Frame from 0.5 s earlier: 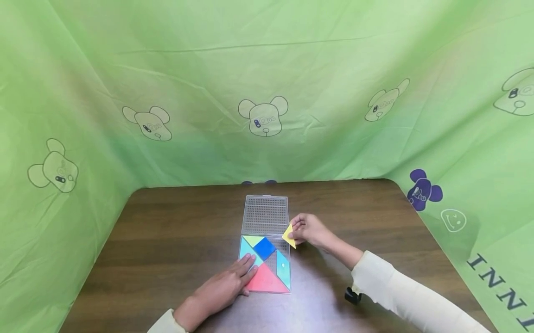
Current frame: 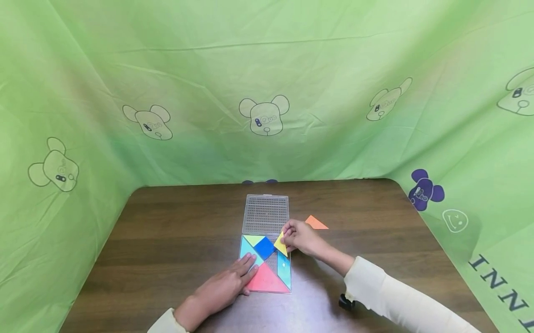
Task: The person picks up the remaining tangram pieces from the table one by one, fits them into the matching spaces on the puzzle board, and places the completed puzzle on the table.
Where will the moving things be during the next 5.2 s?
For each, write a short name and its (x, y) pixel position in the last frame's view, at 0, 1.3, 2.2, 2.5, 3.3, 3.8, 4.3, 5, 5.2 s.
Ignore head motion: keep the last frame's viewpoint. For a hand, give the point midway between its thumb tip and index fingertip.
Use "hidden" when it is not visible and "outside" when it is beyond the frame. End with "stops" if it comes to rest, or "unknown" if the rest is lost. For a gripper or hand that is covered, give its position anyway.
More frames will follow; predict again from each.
small yellow tangram triangle: (280, 243) (273, 262) stops
orange tangram triangle: (315, 223) (315, 223) (315, 223) (313, 223) (311, 225) (312, 226) (301, 224) (293, 228) (289, 231)
right hand: (287, 240) (278, 258) (280, 251) (301, 225) (318, 226) (317, 225) (306, 222) (297, 226) (294, 228)

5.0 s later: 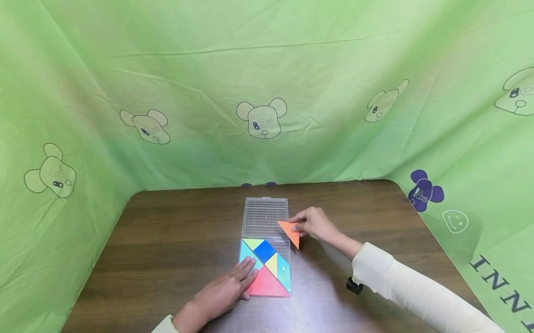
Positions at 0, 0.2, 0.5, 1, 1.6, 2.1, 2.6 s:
orange tangram triangle: (292, 231) (289, 234) (286, 237) (282, 241) (282, 246) stops
right hand: (296, 228) (293, 231) (290, 234) (287, 238) (285, 246) stops

